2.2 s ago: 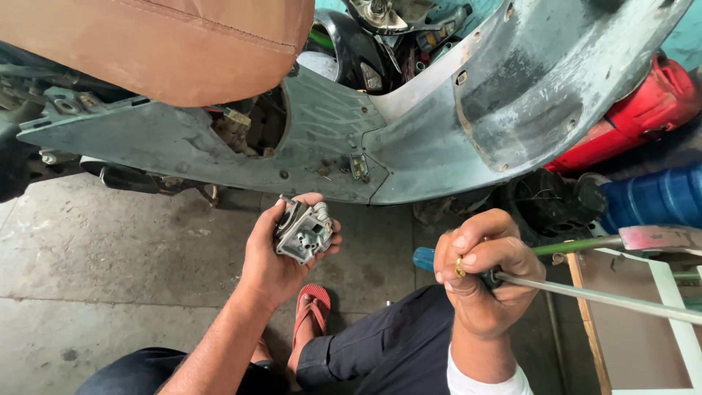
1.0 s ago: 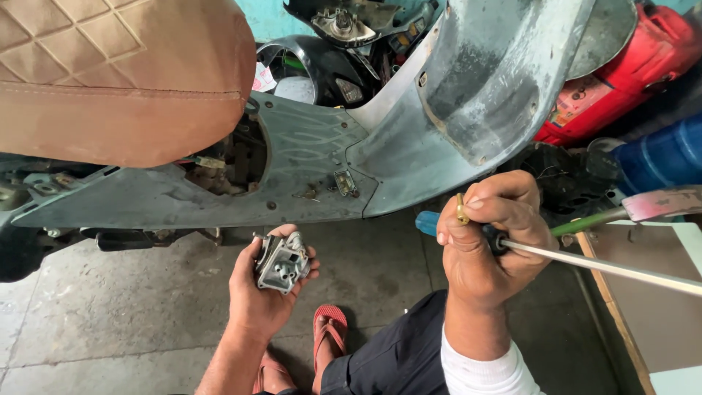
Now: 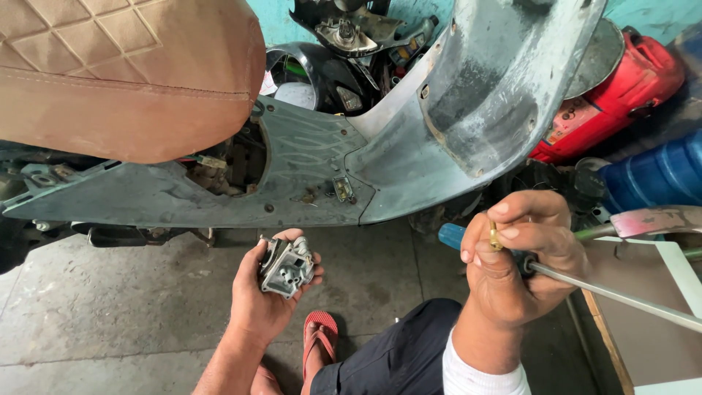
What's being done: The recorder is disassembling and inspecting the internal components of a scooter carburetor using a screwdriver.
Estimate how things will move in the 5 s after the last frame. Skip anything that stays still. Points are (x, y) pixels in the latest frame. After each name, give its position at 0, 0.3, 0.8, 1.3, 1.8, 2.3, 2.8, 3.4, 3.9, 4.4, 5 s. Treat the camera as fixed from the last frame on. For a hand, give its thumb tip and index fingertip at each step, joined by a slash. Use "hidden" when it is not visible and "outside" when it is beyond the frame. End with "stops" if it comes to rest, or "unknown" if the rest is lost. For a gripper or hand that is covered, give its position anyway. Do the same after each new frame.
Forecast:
grey metal carburetor body: (286, 268) (284, 266) (289, 269) (281, 290) hidden hidden hidden hidden hidden (292, 284) (291, 287)
blue-handled flat screwdriver: (554, 273) (539, 262) (571, 233) hidden hidden hidden hidden hidden hidden hidden hidden
small brass carburetor jet: (494, 236) (473, 228) (472, 222) hidden hidden hidden hidden hidden hidden hidden hidden
left hand: (261, 241)/(298, 234) (260, 240)/(297, 234) (265, 248)/(298, 236) (317, 287)/(291, 239) (264, 283)/(258, 248) (238, 276)/(251, 243) (218, 299)/(245, 264) outside (239, 266)/(262, 250) (266, 258)/(298, 244) (265, 256)/(296, 244)
right hand: (484, 241)/(507, 231) (467, 232)/(481, 233) (498, 243)/(503, 229) unknown

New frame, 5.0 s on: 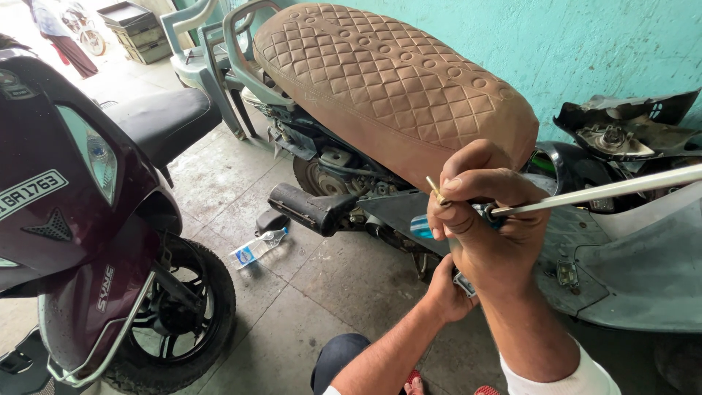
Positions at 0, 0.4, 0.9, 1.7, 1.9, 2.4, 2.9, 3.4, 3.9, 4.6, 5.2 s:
grey metal carburetor body: (464, 283) (463, 282) (464, 277) (466, 281) (466, 282) (463, 282) (463, 283) (462, 283) (459, 285) (459, 263) (483, 270)
blue-handled flat screwdriver: (521, 208) (519, 199) (530, 221) (529, 203) (526, 201) (526, 201) (524, 203) (524, 205) (522, 210) (654, 311) (630, 304)
small brass carburetor jet: (437, 191) (451, 198) (444, 207) (455, 196) (453, 193) (449, 193) (449, 194) (449, 196) (447, 200) (610, 285) (594, 283)
left hand: (457, 251)/(483, 255) (455, 250)/(483, 256) (456, 250)/(482, 254) (456, 252)/(483, 258) (456, 254)/(483, 257) (455, 255)/(483, 260) (454, 253)/(483, 258) (453, 252)/(480, 258) (454, 251)/(481, 256) (444, 244)/(464, 247) (474, 245)/(503, 247)
right hand: (441, 211)/(451, 198) (477, 200)/(462, 187) (459, 222)/(464, 207) (452, 195)/(448, 183) (447, 191)/(446, 180) (444, 192)/(442, 179) (444, 196)/(443, 182) (444, 198)/(444, 185) (444, 202)/(444, 189) (610, 290)/(614, 286) (590, 287)/(592, 281)

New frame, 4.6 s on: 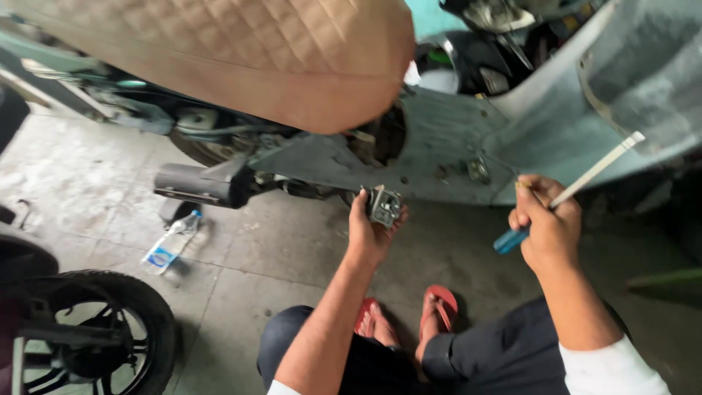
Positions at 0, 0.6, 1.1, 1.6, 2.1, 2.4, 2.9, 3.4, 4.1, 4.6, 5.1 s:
grey metal carburetor body: (384, 206) (400, 213) (381, 205) (389, 209) (389, 212) (388, 218) (388, 224) (388, 230) (383, 244) (390, 248) (396, 246)
blue-handled flat screwdriver: (562, 197) (542, 194) (532, 189) (520, 183) (510, 185) (509, 188) (505, 189) stops
small brass carburetor jet: (520, 184) (509, 184) (493, 183) (485, 181) (477, 185) (476, 186) (473, 190) stops
left hand: (363, 193)/(384, 188) (384, 190)/(415, 181) (361, 186)/(394, 170) (364, 186)/(402, 175) (364, 190)/(401, 180) (360, 193)/(405, 184) (362, 199)/(410, 193) (363, 201)/(412, 196) (369, 210)/(403, 226) (378, 214)/(411, 235) (380, 214)/(418, 234)
right hand: (521, 190)/(524, 184) (505, 190)/(506, 183) (496, 187)/(496, 180) (485, 185)/(485, 179) (479, 188)/(478, 182) (477, 192)/(478, 185) (472, 196)/(474, 189) stops

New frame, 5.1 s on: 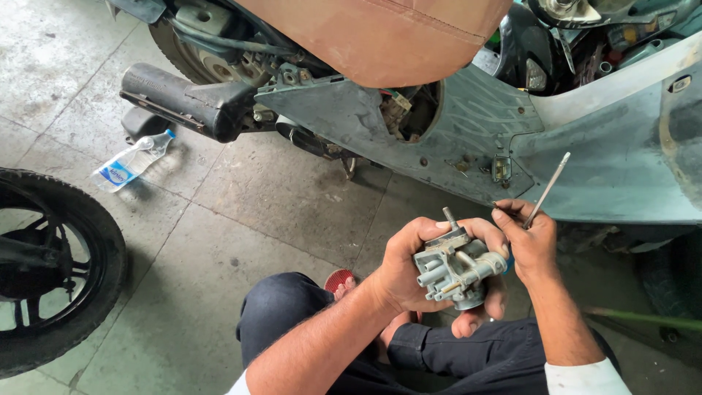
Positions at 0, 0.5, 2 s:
grey metal carburetor body: (456, 267) (455, 249) (424, 194)
blue-handled flat screwdriver: (532, 215) (527, 206) (489, 177)
left hand: (444, 223)/(488, 259) (435, 205)/(484, 229) (404, 168)/(442, 163)
right hand: (497, 213)/(499, 207) (493, 209)/(493, 201) (487, 167)/(505, 140)

